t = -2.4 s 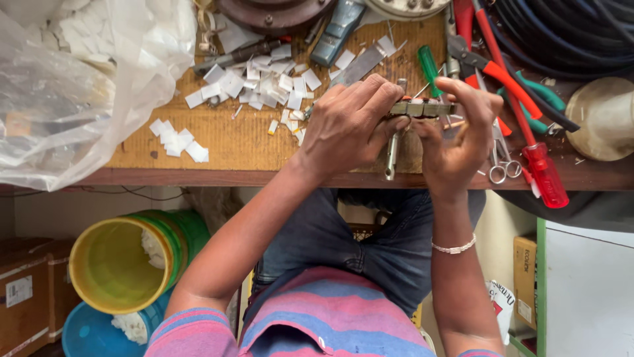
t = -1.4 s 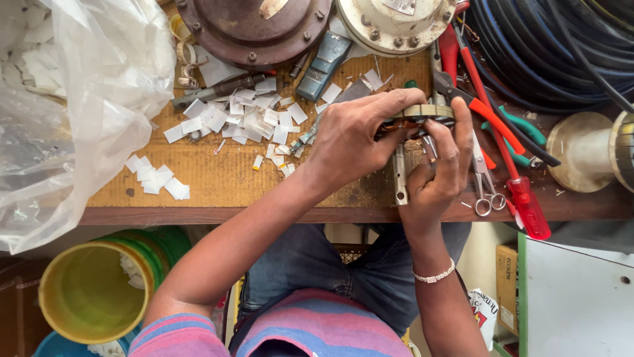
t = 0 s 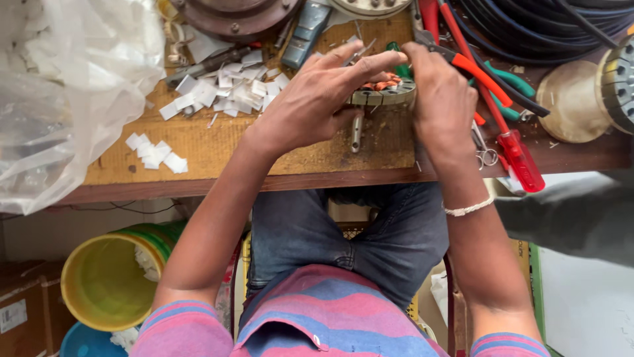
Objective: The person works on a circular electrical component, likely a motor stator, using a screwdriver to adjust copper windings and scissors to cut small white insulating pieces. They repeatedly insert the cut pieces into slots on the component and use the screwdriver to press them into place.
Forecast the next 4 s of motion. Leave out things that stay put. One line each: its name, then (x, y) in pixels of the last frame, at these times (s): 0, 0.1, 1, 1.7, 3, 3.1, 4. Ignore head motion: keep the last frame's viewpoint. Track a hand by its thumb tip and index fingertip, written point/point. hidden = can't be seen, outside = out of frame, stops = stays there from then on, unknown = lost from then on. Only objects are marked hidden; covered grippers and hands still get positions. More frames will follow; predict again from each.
green-handled screwdriver: (396, 56) (404, 69) (457, 125) (455, 122) (437, 133) (451, 121) (424, 141)
left hand: (353, 112)/(399, 50) (361, 111)/(396, 47) (367, 102)/(381, 70) (362, 104)/(378, 77) (362, 97)/(386, 75) stops
right hand: (420, 73)/(409, 43) (423, 79)/(415, 35) (436, 129)/(477, 116) (433, 127)/(475, 117) (411, 126)/(428, 114) (423, 119)/(439, 103) (401, 137)/(420, 118)

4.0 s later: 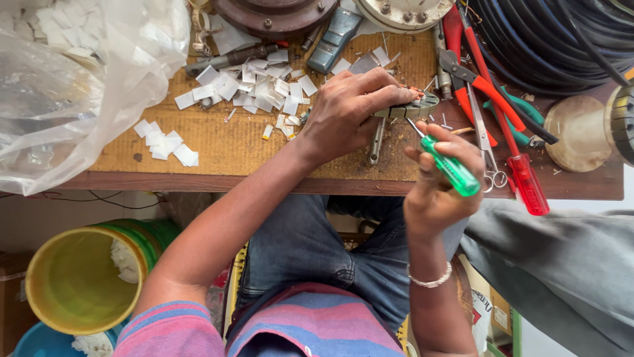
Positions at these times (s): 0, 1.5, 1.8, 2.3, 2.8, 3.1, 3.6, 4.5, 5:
circular motor stator with copper windings and shaft: (399, 105) (397, 104) (390, 105) (385, 102) (384, 107) (385, 104) (389, 107) (385, 99) (388, 97)
green-handled screwdriver: (443, 160) (441, 152) (508, 124) (393, 63) (393, 63) (393, 63) (393, 63) (393, 63) (433, 83)
left hand: (388, 108)/(416, 94) (390, 106)/(415, 91) (387, 104)/(413, 88) (372, 112)/(395, 77) (368, 112)/(395, 78) (371, 108)/(403, 88) (377, 106)/(399, 93) (361, 102)/(391, 82) (369, 117)/(392, 83)
right hand: (426, 153)/(445, 137) (418, 148)/(435, 138) (474, 125)/(483, 112) (413, 119)/(425, 109) (397, 127)/(408, 73) (394, 121)/(393, 71) (385, 121)/(390, 76) (432, 103)/(433, 88) (432, 103)/(436, 63)

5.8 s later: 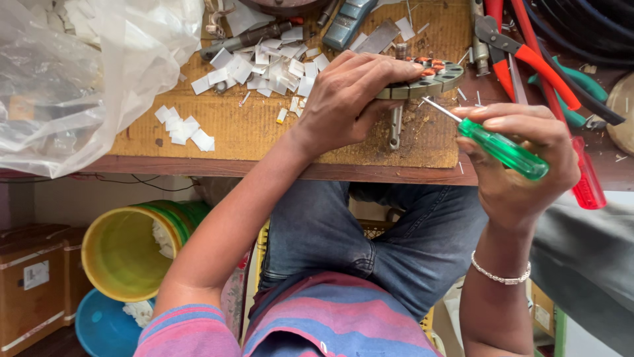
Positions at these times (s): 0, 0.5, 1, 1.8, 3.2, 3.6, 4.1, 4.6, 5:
green-handled screwdriver: (490, 142) (462, 131) (460, 146) (497, 105) (516, 124) (510, 113) (507, 116) (454, 164) (432, 168)
left hand: (403, 103)/(417, 68) (407, 94)/(426, 63) (407, 86)/(437, 63) (385, 95)/(416, 68) (395, 96)/(422, 70) (392, 97)/(422, 69) (378, 95)/(424, 70) (385, 92)/(425, 63) (388, 89)/(420, 66)
right hand: (453, 136)/(495, 121) (430, 118)/(449, 111) (431, 128)/(455, 117) (479, 109)/(489, 97) (486, 131)/(502, 103) (475, 121)/(488, 99) (477, 123)/(490, 98) (432, 147)/(455, 137) (410, 155)/(435, 147)

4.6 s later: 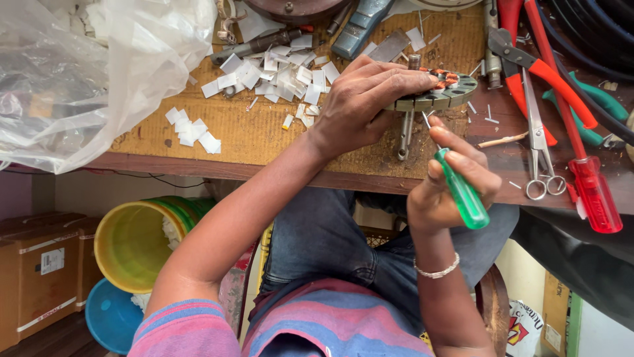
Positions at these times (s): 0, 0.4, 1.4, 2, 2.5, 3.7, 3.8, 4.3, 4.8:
circular motor stator with copper windings and shaft: (427, 93) (422, 93) (423, 93) (419, 100) (419, 100) (404, 105) stops
green-handled screwdriver: (457, 183) (435, 186) (459, 59) (432, 47) (432, 47) (432, 47) (432, 47) hidden hidden
small white insulating piece: hidden hidden hidden hidden hidden hidden hidden (219, 148) (224, 181)
left hand: (391, 103)/(432, 78) (393, 101)/(426, 81) (405, 105)/(431, 82) (400, 102)/(432, 87) (402, 99)/(421, 92) (227, 142)/(218, 139) (203, 149)/(196, 147) (236, 185)/(211, 152) (223, 186)/(215, 186)
right hand: (435, 164)/(460, 154) (412, 171)/(439, 164) (483, 64)/(507, 54) (430, 117)/(448, 65) (424, 117)/(435, 73) unknown

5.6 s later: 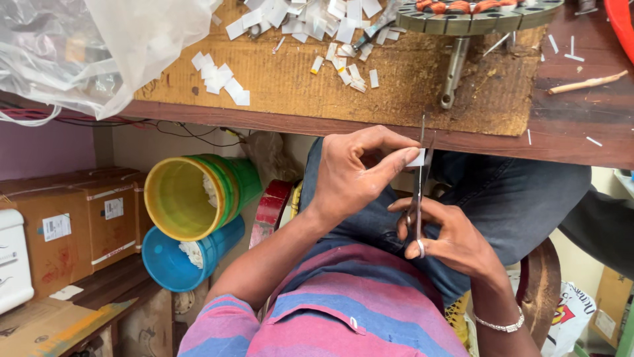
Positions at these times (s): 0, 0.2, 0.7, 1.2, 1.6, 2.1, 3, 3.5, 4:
steel scissors: (419, 193) (421, 193) (421, 190) (417, 186) (457, 183) (563, 192) (443, 194) (444, 192) (442, 182)
small white insulating piece: (416, 157) (420, 154) (416, 150) (407, 148) (407, 138) (457, 178) (447, 153) (447, 149) (437, 144)
left hand: (410, 152)/(412, 146) (414, 147)/(415, 145) (411, 144)/(413, 142) (403, 141)/(407, 140) (398, 137)/(402, 132) (448, 182)/(457, 162) (441, 147)/(444, 136) (442, 143)/(445, 137) (436, 138)/(439, 136)
right hand: (402, 254)/(393, 211) (406, 255)/(394, 213) (410, 252)/(397, 212) (408, 243)/(398, 213) (422, 232)/(421, 204) (461, 183)/(487, 162) (425, 260)/(410, 220) (423, 260)/(411, 218) (423, 249)/(414, 222)

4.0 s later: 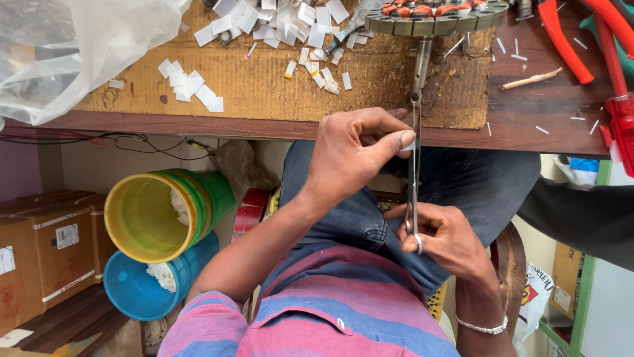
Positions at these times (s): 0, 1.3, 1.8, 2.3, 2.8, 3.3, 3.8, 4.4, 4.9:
steel scissors: (415, 178) (522, 57) stops
small white insulating piece: (408, 143) (399, 130) (423, 131) (424, 132) (427, 135) (410, 141) (413, 139) (408, 129) (413, 138)
left hand: (407, 136)/(409, 135) (390, 132)/(392, 124) (398, 130)/(412, 121) (413, 140)/(419, 123) (416, 139)/(418, 127) (398, 142)/(401, 137) (404, 140)/(409, 138) (398, 129)/(396, 123) (411, 139)/(411, 125)
right hand: (402, 245)/(392, 220) (477, 117)/(468, 96) (428, 131)/(435, 120) (432, 131)/(437, 124) (436, 132)/(441, 130) (415, 144)/(424, 136) (412, 143)/(422, 139) (412, 127)/(420, 119) (420, 143)/(427, 135)

